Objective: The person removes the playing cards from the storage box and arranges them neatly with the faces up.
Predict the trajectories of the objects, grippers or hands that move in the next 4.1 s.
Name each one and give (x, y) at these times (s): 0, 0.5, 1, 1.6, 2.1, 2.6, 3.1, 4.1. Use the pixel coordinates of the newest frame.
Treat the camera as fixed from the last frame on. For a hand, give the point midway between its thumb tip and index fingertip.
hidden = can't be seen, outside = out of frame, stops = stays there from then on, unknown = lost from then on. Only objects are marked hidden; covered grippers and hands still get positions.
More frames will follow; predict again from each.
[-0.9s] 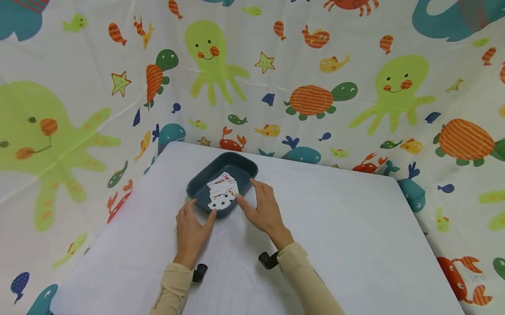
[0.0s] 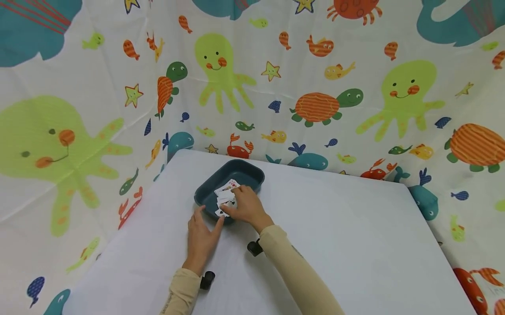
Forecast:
five of spades playing card: (223, 210) (223, 207) (221, 207) (221, 204) (223, 194) (236, 179) (258, 174) (280, 186)
right hand: (222, 199) (219, 207) (220, 209) (218, 206) (217, 193) (228, 178) (250, 173) (270, 186)

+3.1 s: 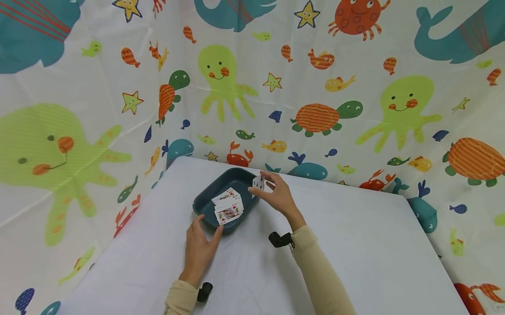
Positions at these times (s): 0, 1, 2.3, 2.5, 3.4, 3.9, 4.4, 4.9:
five of spades playing card: (259, 183) (280, 195) (276, 199) (275, 199) (277, 201) (278, 206) stops
right hand: (251, 181) (270, 194) (268, 204) (267, 204) (267, 202) (271, 192) (272, 189) (259, 190)

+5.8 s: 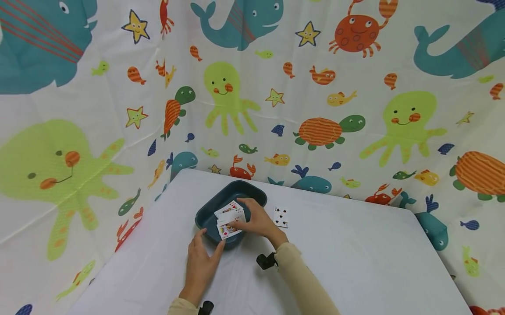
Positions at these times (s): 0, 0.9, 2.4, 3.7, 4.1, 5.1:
red diamond face card: (228, 229) (227, 229) (227, 231) (227, 226) (227, 225) (230, 212)
right hand: (229, 212) (224, 222) (223, 229) (223, 230) (223, 228) (221, 213)

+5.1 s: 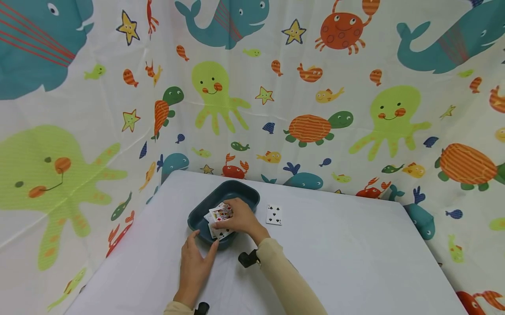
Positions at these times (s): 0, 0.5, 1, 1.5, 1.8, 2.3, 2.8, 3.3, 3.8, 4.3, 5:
red diamond face card: (222, 213) (234, 208) (254, 206) (276, 210) (283, 211) (291, 216) stops
right hand: (213, 214) (226, 207) (244, 205) (265, 208) (273, 211) (283, 218) (286, 221) (286, 222) (283, 220) (284, 219) (284, 209)

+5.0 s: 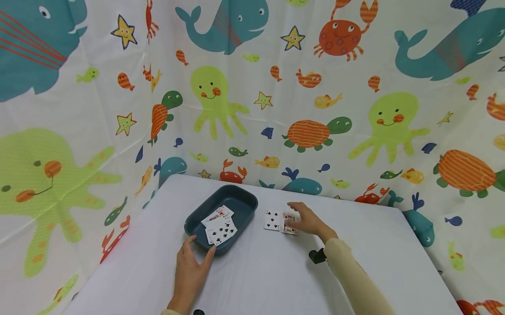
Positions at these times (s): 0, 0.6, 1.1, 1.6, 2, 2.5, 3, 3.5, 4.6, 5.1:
right hand: (283, 214) (282, 210) (278, 209) (267, 209) (252, 209) (242, 209) (233, 210) (220, 216) (214, 228) (216, 231)

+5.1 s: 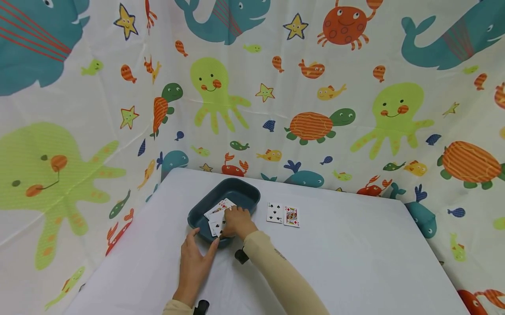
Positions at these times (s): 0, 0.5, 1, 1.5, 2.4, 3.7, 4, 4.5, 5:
nine of spades playing card: (218, 226) (218, 226) (217, 228) (216, 232) (216, 231) (231, 211) (242, 210) (261, 208) (284, 212)
right hand: (219, 226) (219, 227) (218, 228) (218, 227) (216, 231) (223, 211) (235, 209) (253, 206) (277, 209)

